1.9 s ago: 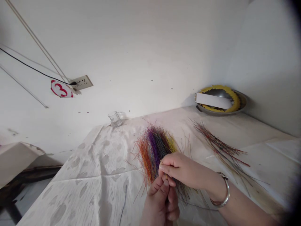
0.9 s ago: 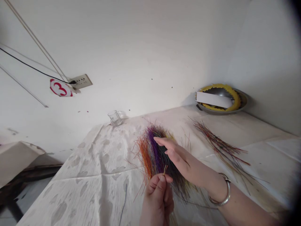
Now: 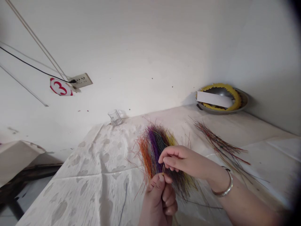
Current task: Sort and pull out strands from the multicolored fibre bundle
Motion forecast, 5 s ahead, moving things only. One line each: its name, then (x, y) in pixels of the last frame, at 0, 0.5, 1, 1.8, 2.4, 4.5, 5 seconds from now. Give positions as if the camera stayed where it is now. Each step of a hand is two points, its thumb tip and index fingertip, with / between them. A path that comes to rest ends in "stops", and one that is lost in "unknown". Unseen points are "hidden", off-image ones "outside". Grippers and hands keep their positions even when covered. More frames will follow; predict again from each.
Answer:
small bunch of yellowish fibre strands: (164, 171) (163, 174) (163, 171) (159, 168) (159, 168) hidden hidden
right hand: (162, 159)/(160, 164) (161, 171)/(166, 177) (172, 142)/(172, 148) (171, 152)/(172, 149) (175, 139)/(177, 143) (170, 149)/(172, 151) (171, 144)/(173, 147)

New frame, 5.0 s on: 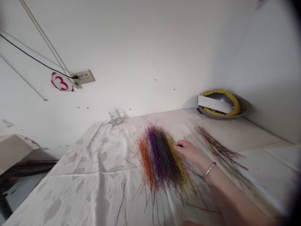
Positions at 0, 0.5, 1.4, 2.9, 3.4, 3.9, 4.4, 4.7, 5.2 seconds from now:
small bunch of yellowish fibre strands: hidden hidden (161, 176) (161, 177) (161, 176) (160, 176) (170, 180) (172, 181) (161, 174)
right hand: (171, 146)/(173, 149) (174, 144)/(177, 147) (165, 176)/(166, 178) (165, 179)/(167, 181) (161, 179)/(165, 179) (160, 181)/(158, 168) (169, 158)/(152, 152) (171, 153)/(153, 150) (172, 148)/(174, 148)

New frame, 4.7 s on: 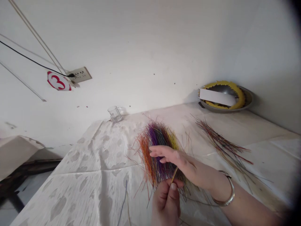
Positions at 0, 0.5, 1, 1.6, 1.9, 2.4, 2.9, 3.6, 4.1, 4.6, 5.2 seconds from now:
small bunch of yellowish fibre strands: (174, 178) (162, 171) (163, 171) (161, 171) (155, 171) (158, 172) (159, 174) stops
left hand: (173, 182)/(180, 187) (165, 175)/(171, 185) (167, 175)/(171, 185) (166, 174)/(171, 184) (158, 174)/(164, 181) (162, 175)/(168, 180) (165, 175)/(167, 187) (166, 180)/(171, 192) (165, 181)/(171, 194) (163, 181)/(170, 200) (164, 181)/(171, 200)
right hand: (171, 150)/(152, 148) (173, 144)/(175, 144) (172, 145)/(172, 143) (185, 127)/(184, 126) (174, 150)/(174, 156) (161, 167)/(162, 176) (161, 171)/(164, 177) (163, 181)/(163, 182) (163, 179)/(168, 180) (166, 180)/(166, 179) (166, 180)/(167, 178)

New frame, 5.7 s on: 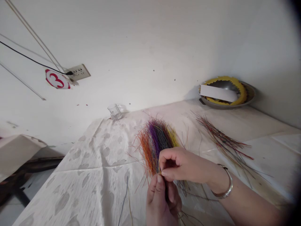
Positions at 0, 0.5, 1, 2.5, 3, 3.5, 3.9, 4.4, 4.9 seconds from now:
small bunch of yellowish fibre strands: (159, 172) (157, 168) (159, 168) (150, 165) (152, 179) (152, 179) (158, 180) (162, 172) (167, 168)
left hand: (163, 175)/(170, 192) (162, 173)/(168, 178) (163, 171)/(169, 178) (155, 167)/(160, 170) (143, 171)/(155, 170) (145, 173)/(157, 174) (152, 171)/(160, 182) (165, 173)/(171, 186) (167, 173)/(174, 182)
right hand: (166, 176)/(167, 175) (171, 144)/(172, 148) (165, 151)/(167, 150) (168, 168)/(168, 168) (177, 192)/(174, 194) (180, 194)/(179, 199) (177, 192)/(178, 193) (164, 172)/(166, 175) (175, 156)/(152, 146)

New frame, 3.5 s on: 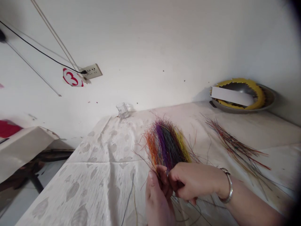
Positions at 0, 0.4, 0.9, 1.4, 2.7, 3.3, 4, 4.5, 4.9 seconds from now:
small bunch of yellowish fibre strands: (159, 177) (165, 178) (170, 171) (175, 168) (167, 170) (171, 169) (166, 167) (170, 169) (170, 171)
left hand: (153, 170)/(164, 173) (160, 169)/(167, 180) (173, 172)/(178, 186) (175, 172)/(181, 182) (169, 172)/(176, 182) (173, 173)/(179, 183) (168, 171)/(172, 182) (171, 171)/(176, 177) (171, 173)/(177, 181)
right hand: (188, 195)/(186, 200) (184, 193)/(186, 194) (172, 171)/(175, 174) (187, 156)/(162, 144) (167, 169)/(164, 176) (166, 168)/(162, 177) (166, 167)/(172, 170) (167, 173)/(162, 174) (166, 167)/(165, 178)

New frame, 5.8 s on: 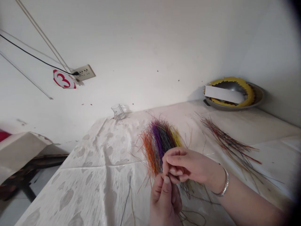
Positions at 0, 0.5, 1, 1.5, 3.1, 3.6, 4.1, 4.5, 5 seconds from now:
small bunch of yellowish fibre strands: (168, 173) (169, 172) (168, 172) (167, 172) (205, 159) (228, 161) outside (177, 203) (170, 184)
left hand: (167, 175)/(175, 184) (169, 176)/(175, 176) (168, 177)/(176, 178) (166, 176)/(173, 183) unknown
right hand: (166, 160)/(168, 173) (164, 154)/(165, 175) (166, 155)/(166, 175) (166, 161)/(162, 177) (207, 117)/(205, 130) (231, 111)/(227, 125) (199, 178)/(204, 205) (179, 218)/outside (169, 176)/(178, 189)

